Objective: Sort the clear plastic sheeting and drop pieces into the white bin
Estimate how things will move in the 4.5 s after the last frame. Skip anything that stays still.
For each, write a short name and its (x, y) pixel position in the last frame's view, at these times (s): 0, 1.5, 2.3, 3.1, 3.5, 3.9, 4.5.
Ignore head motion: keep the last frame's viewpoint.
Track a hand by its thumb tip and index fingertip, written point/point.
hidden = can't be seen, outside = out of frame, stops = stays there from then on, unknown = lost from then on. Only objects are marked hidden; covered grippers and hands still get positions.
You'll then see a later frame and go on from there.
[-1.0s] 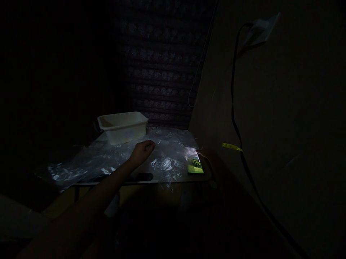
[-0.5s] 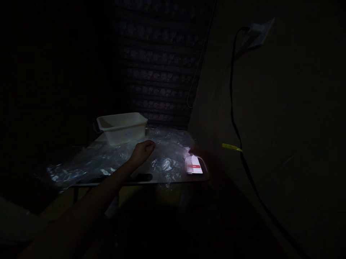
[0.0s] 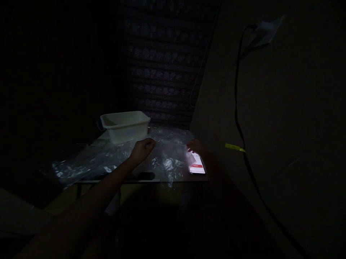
small clear plastic piece: (162, 147) (138, 151) (146, 143) (147, 142) (145, 134) (144, 131) (150, 140)
left hand: (155, 144)/(156, 145) (139, 140)/(139, 141) (133, 134)/(134, 140) (132, 133)/(134, 135) (126, 130)/(129, 133) (126, 131)/(128, 134) (143, 139)/(148, 143)
right hand: (186, 144)/(186, 147) (147, 155)/(149, 156) (157, 132)/(158, 141) (159, 131)/(158, 138) (168, 132)/(158, 138) (146, 142)/(147, 141) (153, 141)/(154, 142)

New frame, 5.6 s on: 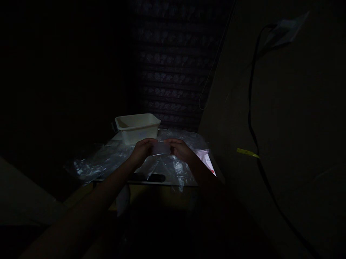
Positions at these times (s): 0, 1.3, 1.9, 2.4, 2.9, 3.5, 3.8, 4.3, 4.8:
small clear plastic piece: (161, 147) (164, 145) (161, 143) (161, 142) (166, 143) (161, 137) (163, 142) (159, 148) (159, 147)
left hand: (155, 145)/(156, 142) (161, 140)/(160, 144) (154, 134)/(155, 142) (154, 134)/(155, 142) (160, 139)/(161, 144) (163, 143)/(158, 138) (157, 140)/(157, 139) (155, 141)/(155, 142) (154, 141)/(154, 141)
right hand: (168, 145)/(167, 143) (170, 136)/(172, 144) (170, 135)/(167, 140) (170, 135)/(167, 138) (175, 134)/(173, 139) (167, 139)/(167, 142) (169, 139)/(168, 141) (164, 140)/(163, 142) (165, 142)/(166, 144)

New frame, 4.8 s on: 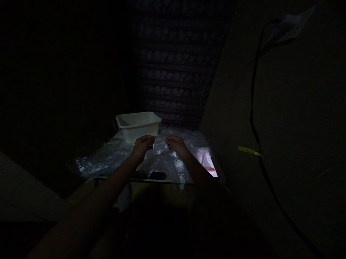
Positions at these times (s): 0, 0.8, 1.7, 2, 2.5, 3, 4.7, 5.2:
small clear plastic piece: (160, 145) (162, 144) (162, 136) (161, 138) (161, 138) (159, 146) (150, 122) (137, 131)
right hand: (166, 140)/(166, 142) (168, 139)/(169, 142) (166, 139)/(167, 143) (166, 140)/(167, 141) (166, 138)/(165, 138) (161, 150)/(163, 153) (152, 117)/(151, 118) (139, 125)/(138, 127)

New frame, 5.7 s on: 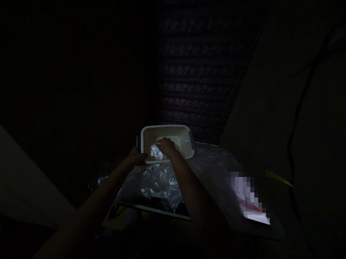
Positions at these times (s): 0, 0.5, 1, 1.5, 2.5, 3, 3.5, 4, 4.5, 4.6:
large clear plastic sheet: (161, 185) (161, 185) (161, 185) (161, 185) (174, 186) (185, 168) (180, 168) (178, 172) (180, 171) (182, 170)
left hand: (147, 155)/(143, 150) (149, 154)/(143, 149) (149, 152)/(145, 148) (147, 140)/(145, 140) (172, 162)/(172, 164) (181, 155)/(180, 156) (185, 140)/(179, 146) (182, 142)/(175, 146) (177, 150)/(174, 149) (176, 147)/(173, 147)
right hand: (157, 145)/(158, 144) (160, 139)/(160, 150) (159, 140)/(163, 148) (166, 144)/(166, 144) (181, 192)/(182, 189) (192, 146)/(189, 148) (188, 152)/(189, 136) (183, 154)/(181, 147) (194, 140)/(193, 140) (197, 139)/(196, 139)

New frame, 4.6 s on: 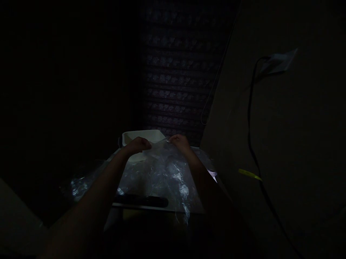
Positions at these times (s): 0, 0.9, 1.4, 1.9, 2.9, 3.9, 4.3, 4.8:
large clear plastic sheet: (156, 168) (159, 164) (159, 163) (159, 161) (158, 161) stops
left hand: (152, 148)/(150, 148) (159, 144)/(159, 145) (150, 134)/(150, 135) (149, 128)/(148, 126) (147, 124)/(148, 123) (145, 124)/(145, 122) (144, 123)/(144, 121) (149, 124)/(148, 128)
right hand: (171, 140)/(170, 140) (169, 131)/(169, 132) (177, 131)/(176, 129) (178, 129)/(176, 129) (178, 127)/(177, 129) (179, 126)/(178, 125) (173, 128)/(174, 129) (175, 126)/(177, 128)

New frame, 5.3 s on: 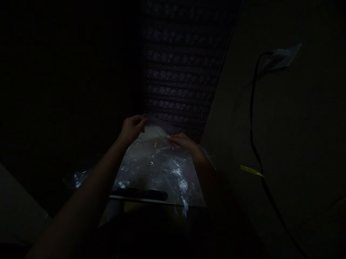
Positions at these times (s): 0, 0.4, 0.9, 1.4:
large clear plastic sheet: (152, 155) (150, 154) (147, 154) (144, 154)
right hand: (169, 138)/(168, 141) (167, 136)/(168, 139) (169, 143)/(167, 136) (165, 150)/(164, 136)

